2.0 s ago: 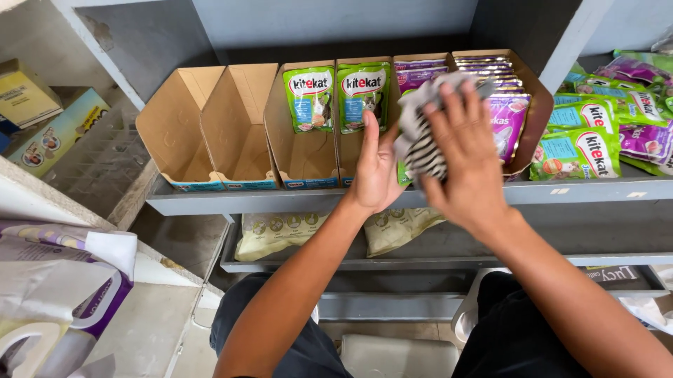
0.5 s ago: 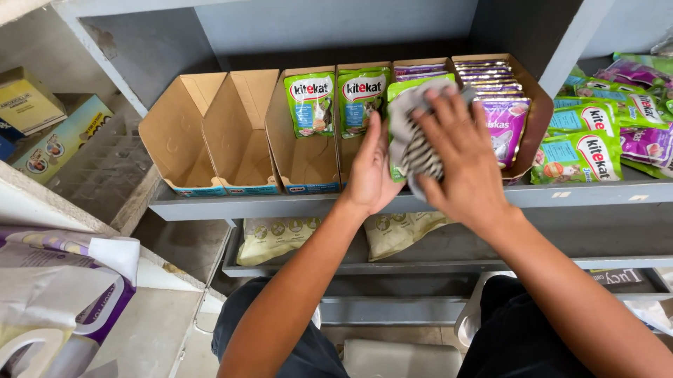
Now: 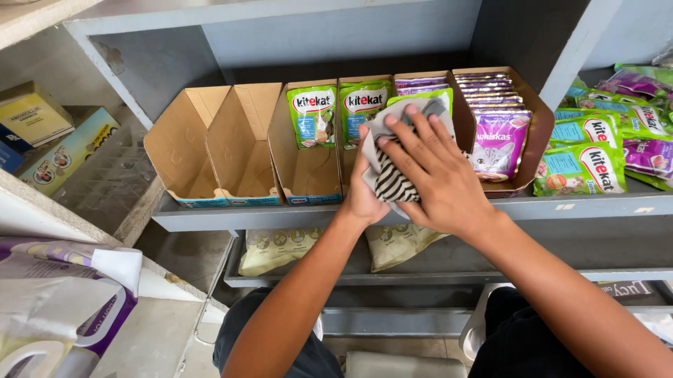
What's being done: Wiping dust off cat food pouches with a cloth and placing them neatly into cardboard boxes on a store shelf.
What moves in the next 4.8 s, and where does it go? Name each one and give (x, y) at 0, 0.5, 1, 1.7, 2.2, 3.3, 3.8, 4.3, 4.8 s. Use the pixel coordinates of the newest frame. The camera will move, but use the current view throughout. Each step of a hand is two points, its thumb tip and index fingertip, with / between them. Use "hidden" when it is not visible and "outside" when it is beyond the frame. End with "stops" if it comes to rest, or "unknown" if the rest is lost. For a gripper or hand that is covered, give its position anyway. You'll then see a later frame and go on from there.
green Kitekat cat food pouch: (419, 124) (404, 147) (424, 105) (395, 117) (394, 125) (409, 113) (394, 115) (387, 116) (395, 122)
grey striped cloth: (402, 160) (423, 140) (406, 150) (416, 141) (415, 145) (396, 166) (408, 152) (393, 173) (409, 149)
left hand: (363, 132)/(409, 115) (357, 129)/(420, 113) (364, 115)/(414, 108) (351, 119)/(408, 107) (352, 129)/(410, 117) (343, 126)/(406, 119) (334, 120)/(398, 107) (321, 122)/(384, 113) (337, 122)/(404, 111)
right hand: (393, 188)/(391, 129) (417, 174)/(417, 110) (391, 189)/(388, 131) (399, 174)/(411, 110) (404, 182)/(405, 113) (395, 203)/(378, 147) (402, 185)/(398, 124) (397, 209)/(370, 158) (408, 181)/(410, 119)

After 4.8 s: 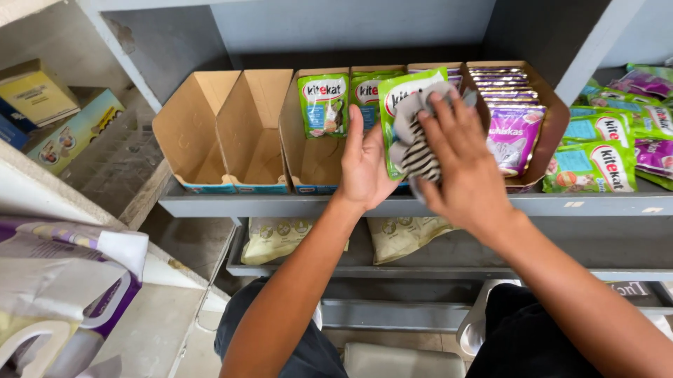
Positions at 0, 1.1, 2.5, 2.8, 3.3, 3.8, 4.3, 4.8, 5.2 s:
green Kitekat cat food pouch: (410, 113) (406, 108) (378, 99) (379, 97) (385, 100) (388, 101) (425, 110) (441, 112) (425, 106)
grey striped cloth: (423, 142) (407, 165) (407, 163) (405, 162) (404, 177) (417, 162) (442, 188) (469, 183) (438, 192)
left hand: (350, 111)/(420, 103) (338, 113)/(403, 108) (346, 106)/(377, 91) (349, 105)/(380, 91) (351, 107)/(378, 94) (355, 108)/(388, 95) (394, 113)/(431, 95) (411, 115)/(451, 96) (389, 112)/(423, 96)
right hand: (420, 175)/(425, 111) (412, 202)/(396, 146) (416, 198)/(400, 141) (415, 198)/(402, 139) (413, 215)/(390, 156) (428, 199)/(414, 140) (447, 226)/(426, 171) (474, 214)/(466, 160) (445, 229)/(421, 173)

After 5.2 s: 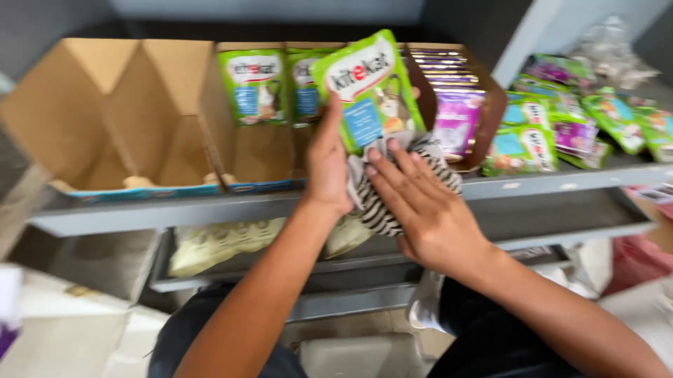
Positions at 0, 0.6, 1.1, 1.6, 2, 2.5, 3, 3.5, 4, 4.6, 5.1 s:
green Kitekat cat food pouch: (370, 92) (350, 87) (360, 88) (380, 100) (365, 125) (382, 98) (378, 93) (365, 109) (348, 94) (345, 95) (332, 100)
grey striped cloth: (391, 187) (380, 175) (365, 170) (385, 143) (388, 132) (371, 147) (375, 146) (386, 138) (360, 161) (357, 177) (414, 120)
left hand: (332, 101)/(367, 82) (315, 94)/(364, 87) (323, 101)/(353, 80) (309, 107)/(385, 96) (315, 111)/(385, 96) (317, 114)/(372, 91) (311, 113)/(378, 108) (291, 105)/(371, 87) (282, 96)/(351, 86) (286, 97)/(339, 77) (281, 93)/(323, 73)
right hand: (399, 225)/(372, 168) (398, 209)/(363, 153) (385, 185)/(357, 150) (382, 180)/(377, 110) (382, 168)/(385, 95) (363, 184)/(356, 113) (370, 188)/(367, 110) (390, 176)/(382, 102) (373, 206)/(347, 144) (375, 212)/(330, 164) (415, 136)/(410, 86)

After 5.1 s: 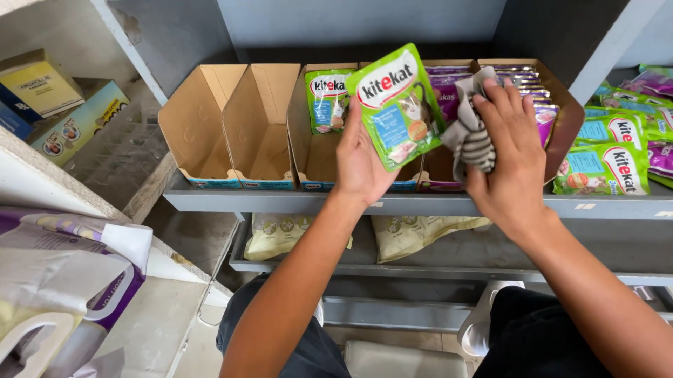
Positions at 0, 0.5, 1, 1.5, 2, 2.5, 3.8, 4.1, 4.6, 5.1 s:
green Kitekat cat food pouch: (396, 107) (436, 96) (474, 92) (418, 112) (436, 96) (423, 141) (428, 116) (423, 114) (428, 104) (423, 102)
grey striped cloth: (473, 128) (433, 144) (519, 139) (538, 109) (430, 147) (446, 137) (442, 144) (436, 147) (417, 164) (427, 155)
left hand: (352, 100)/(391, 83) (372, 121)/(436, 112) (396, 116)/(402, 89) (399, 115)/(416, 91) (375, 120)/(431, 105) (381, 123)/(447, 103) (376, 122)/(439, 102) (370, 119)/(423, 89) (362, 117)/(433, 113) (363, 113)/(424, 97)
right hand: (474, 143)/(472, 95) (429, 171)/(424, 112) (488, 131)/(517, 80) (569, 111)/(610, 80) (425, 187)/(420, 118) (448, 166)/(447, 98) (440, 175)/(446, 107) (437, 180)/(438, 111) (423, 199)/(405, 138) (430, 194)/(423, 123)

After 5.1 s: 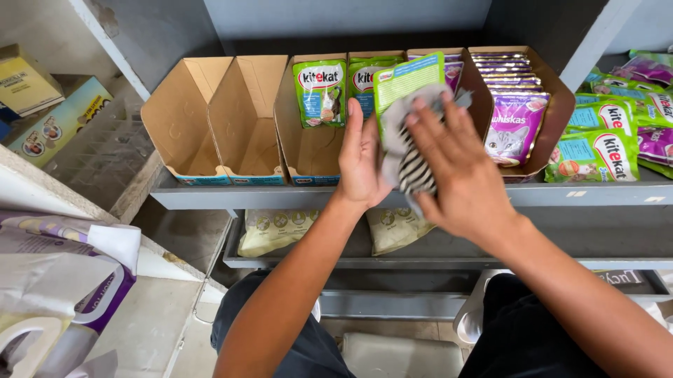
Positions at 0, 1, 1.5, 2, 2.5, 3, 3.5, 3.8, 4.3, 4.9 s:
green Kitekat cat food pouch: (410, 94) (406, 89) (406, 94) (385, 87) (371, 90) (373, 89) (371, 98) (398, 90) (420, 88) (405, 131)
grey striped cloth: (415, 149) (406, 155) (412, 148) (398, 169) (412, 150) (401, 168) (433, 132) (404, 141) (408, 147) (426, 137)
left hand: (350, 107)/(412, 90) (340, 108)/(407, 95) (340, 110)/(409, 94) (324, 103)/(381, 85) (350, 94)/(391, 60) (348, 92)/(392, 60) (350, 93)/(389, 60) (328, 103)/(399, 97) (356, 111)/(416, 101) (362, 112)/(426, 99)
right hand: (419, 188)/(410, 116) (417, 193)/(398, 122) (419, 181)/(405, 114) (415, 212)/(379, 152) (422, 187)/(406, 126) (424, 202)/(384, 153) (448, 164)/(436, 106) (421, 181)/(396, 120) (418, 191)/(401, 118) (428, 178)/(412, 105)

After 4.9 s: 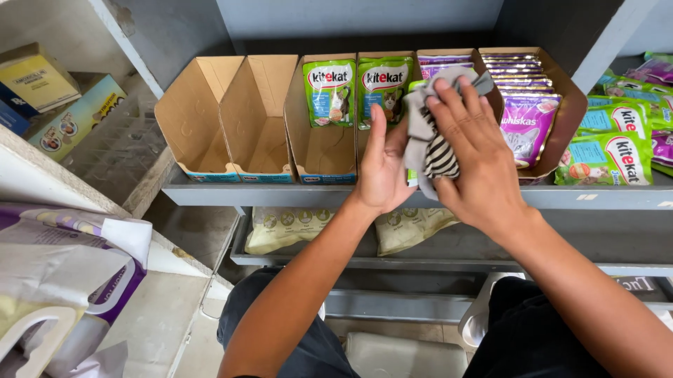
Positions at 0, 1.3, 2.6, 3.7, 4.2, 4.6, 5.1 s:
green Kitekat cat food pouch: (415, 131) (447, 110) (388, 94) (370, 97) stops
grey striped cloth: (437, 136) (501, 153) (422, 192) (406, 183) stops
left hand: (373, 111)/(438, 99) (417, 119)/(452, 47) (367, 80)/(379, 69) unknown
right hand: (439, 179)/(424, 104) (470, 159)/(486, 98) (431, 210)/(413, 165) (411, 199)/(401, 157) stops

